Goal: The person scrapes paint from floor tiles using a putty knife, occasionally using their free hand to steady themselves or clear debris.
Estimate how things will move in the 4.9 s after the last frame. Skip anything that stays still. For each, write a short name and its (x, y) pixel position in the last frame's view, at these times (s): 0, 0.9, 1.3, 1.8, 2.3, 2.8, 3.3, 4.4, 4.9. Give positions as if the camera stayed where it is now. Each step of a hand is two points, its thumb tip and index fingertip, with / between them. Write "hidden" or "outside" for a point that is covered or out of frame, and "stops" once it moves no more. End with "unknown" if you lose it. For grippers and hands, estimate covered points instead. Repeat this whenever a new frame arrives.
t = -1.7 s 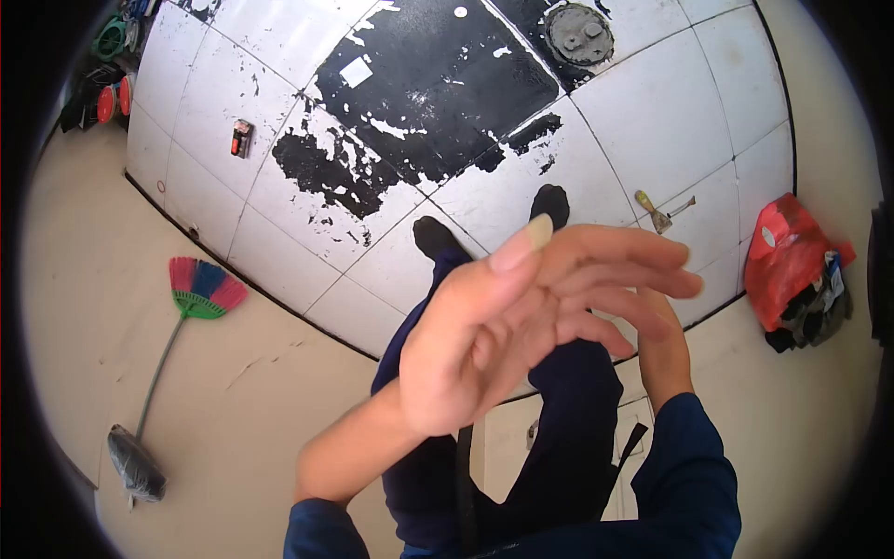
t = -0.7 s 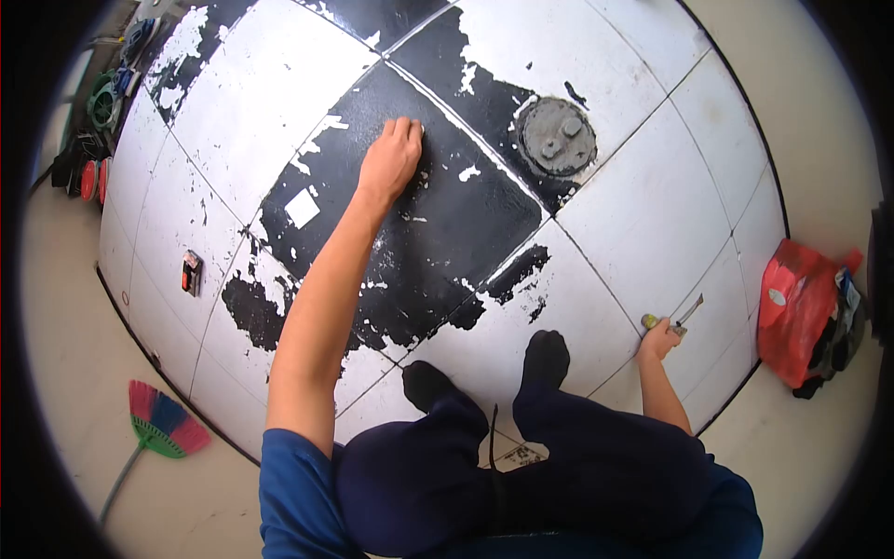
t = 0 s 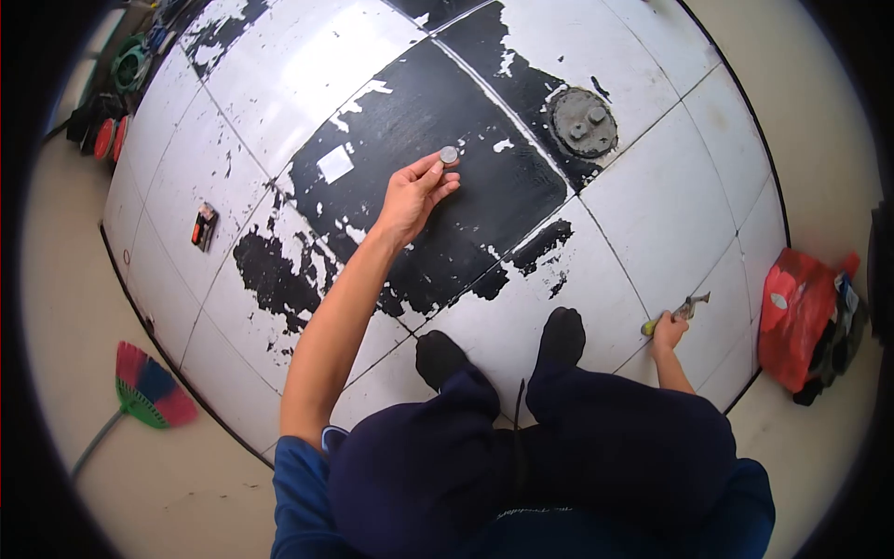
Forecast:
putty knife with yellow-green handle: (673, 316) (445, 267) (416, 255) (404, 243) (405, 248) (404, 245) (382, 252) (373, 259) (389, 253)
small round silver disc: (448, 155) (285, 350) stops
left hand: (438, 162)/(450, 154) (283, 352)/(290, 351) (277, 355)/(288, 353) (422, 350)/(424, 340) (421, 346)/(417, 339) stops
right hand: (665, 311)/(674, 318) (506, 276)/(493, 244) (452, 266)/(432, 243) (414, 251)/(407, 244) (413, 258)/(406, 248) (400, 255)/(404, 249) (392, 262)/(390, 254) stops

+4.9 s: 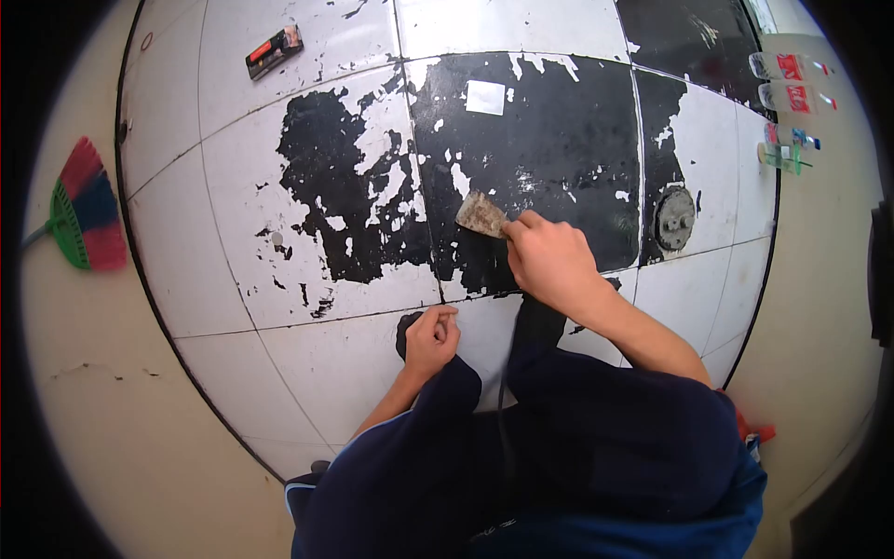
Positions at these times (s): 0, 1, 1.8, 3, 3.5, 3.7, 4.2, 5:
putty knife with yellow-green handle: (500, 225) (508, 185) (496, 186) (332, 143) (429, 81) (523, 165) (576, 197) (541, 166)
left hand: (450, 319)/(452, 311) (451, 320)/(452, 311) (451, 321)/(451, 312) (346, 143)/(361, 176) (454, 68)/(466, 81) (533, 149)/(544, 148) (581, 178)/(584, 174) (224, 318)/(199, 222)
right hand: (514, 243)/(511, 233) (539, 185)/(527, 181) (523, 178)/(523, 179) (654, 338)/(646, 320) (660, 443)/(661, 431) (654, 447)/(655, 432) (735, 261)/(756, 162) (582, 181)/(551, 164)

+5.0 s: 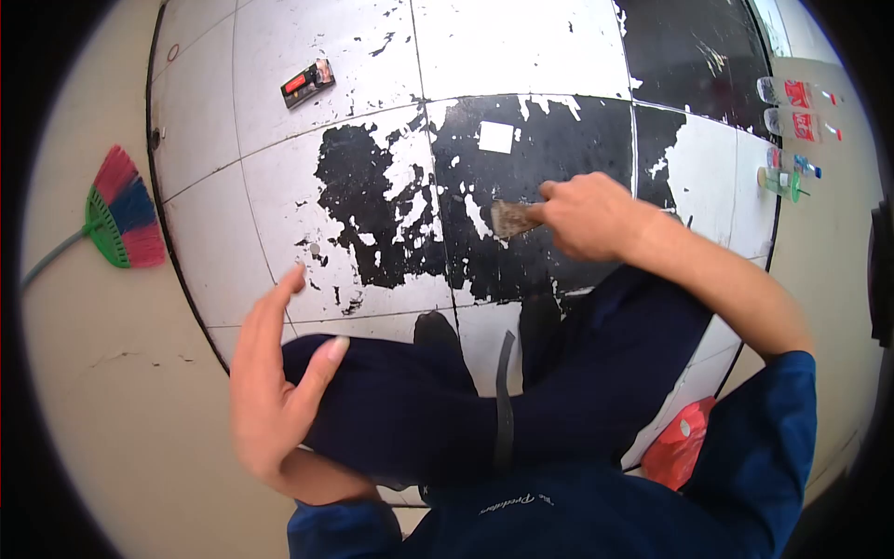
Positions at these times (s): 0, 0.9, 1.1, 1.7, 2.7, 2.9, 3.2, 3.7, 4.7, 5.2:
putty knife with yellow-green handle: (532, 215) (501, 216) (503, 219) (498, 223) (500, 223) (497, 223) (498, 226) (500, 228) (506, 222) (506, 223)
left hand: (320, 338)/(295, 276) (455, 327)/(446, 361) (457, 327)/(447, 360) (457, 327)/(447, 360) (455, 328)/(446, 361) (454, 327)/(446, 360) (454, 326)/(448, 359) (452, 325)/(449, 358) (447, 323)/(452, 353) (444, 322)/(454, 350)
right hand: (563, 230)/(541, 213) (523, 223)/(532, 220) (520, 225)/(527, 222) (522, 231)/(526, 229) (520, 232)/(526, 229) (519, 226)/(523, 223) (521, 224)/(523, 222) (517, 227)/(517, 225) (528, 223)/(528, 221) (528, 222)/(524, 216)

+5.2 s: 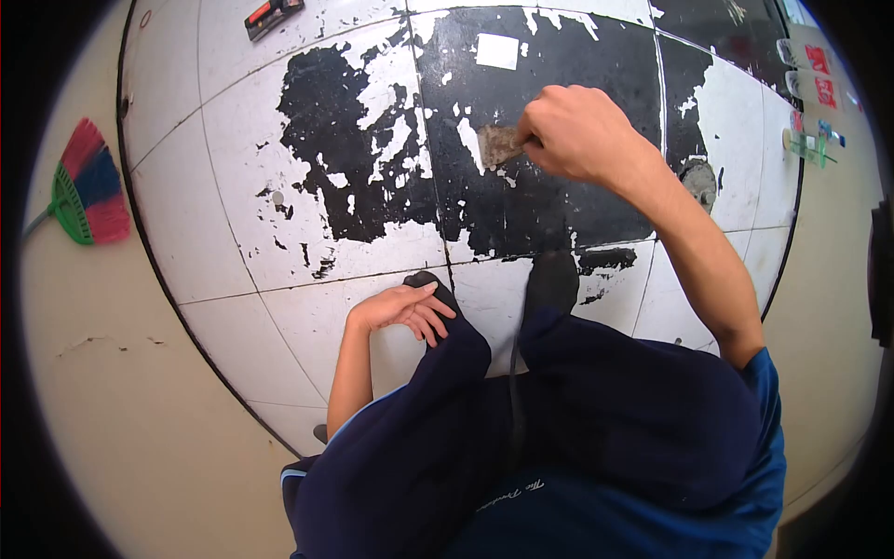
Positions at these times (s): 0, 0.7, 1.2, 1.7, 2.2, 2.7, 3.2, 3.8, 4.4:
putty knife with yellow-green handle: (515, 141) (526, 154) (529, 132) (543, 118) (520, 152) (633, 178) (719, 157) (731, 143) (730, 127)
left hand: (435, 283)/(450, 319) (434, 283)/(449, 318) (433, 283)/(448, 317) (430, 281)/(448, 315) (423, 279)/(441, 312) (424, 266)/(429, 296) (521, 191)/(522, 195) (529, 162)/(512, 173) (503, 152)/(485, 163)
right hand: (546, 139)/(540, 134) (547, 173)/(544, 139) (545, 118)/(558, 99) (557, 104)/(572, 90) (526, 139)/(546, 118) (646, 169)/(638, 157) (712, 150)/(721, 142) (714, 130)/(721, 141) (713, 116)/(715, 118)

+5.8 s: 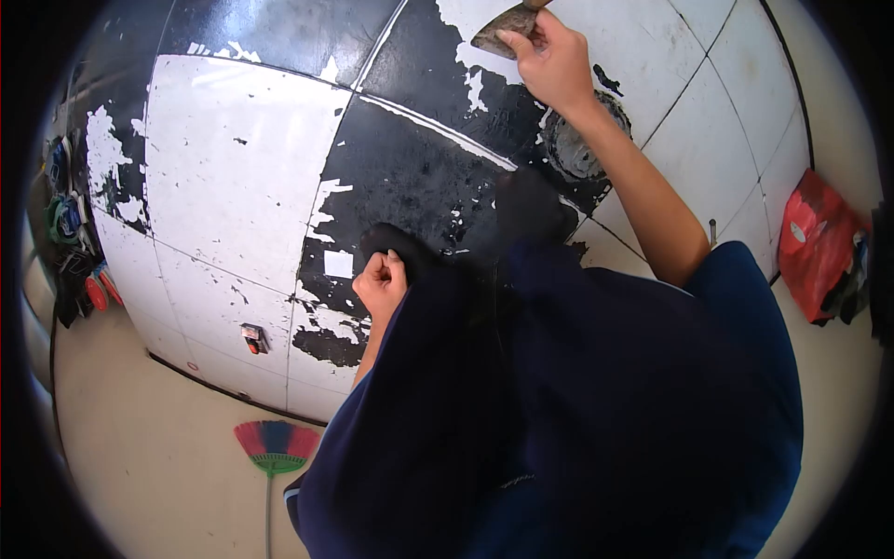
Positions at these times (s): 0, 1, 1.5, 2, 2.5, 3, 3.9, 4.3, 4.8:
putty knife with yellow-green handle: (520, 20) (509, 29) (501, 33) (505, 34) (505, 19) (509, 16) (494, 31) (521, 15) (528, 16)

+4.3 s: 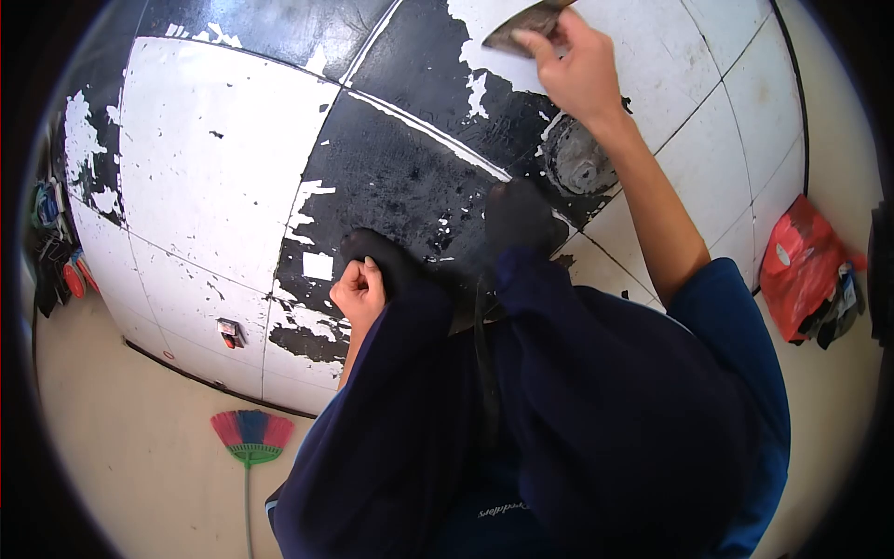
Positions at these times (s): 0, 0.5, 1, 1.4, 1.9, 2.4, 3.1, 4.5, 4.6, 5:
putty knife with yellow-green handle: (541, 18) (548, 20) (541, 15) (521, 35) (527, 22) (532, 25) (525, 40) (553, 22) (517, 49) (519, 45)
right hand: (516, 39)/(526, 29) (525, 31)/(531, 21) (519, 32)/(527, 22) (504, 54)/(514, 45) (510, 39)/(515, 27) (517, 43)/(527, 40) (511, 51)/(520, 44) (532, 45)/(533, 38) (512, 69)/(514, 60) (509, 66)/(520, 61)

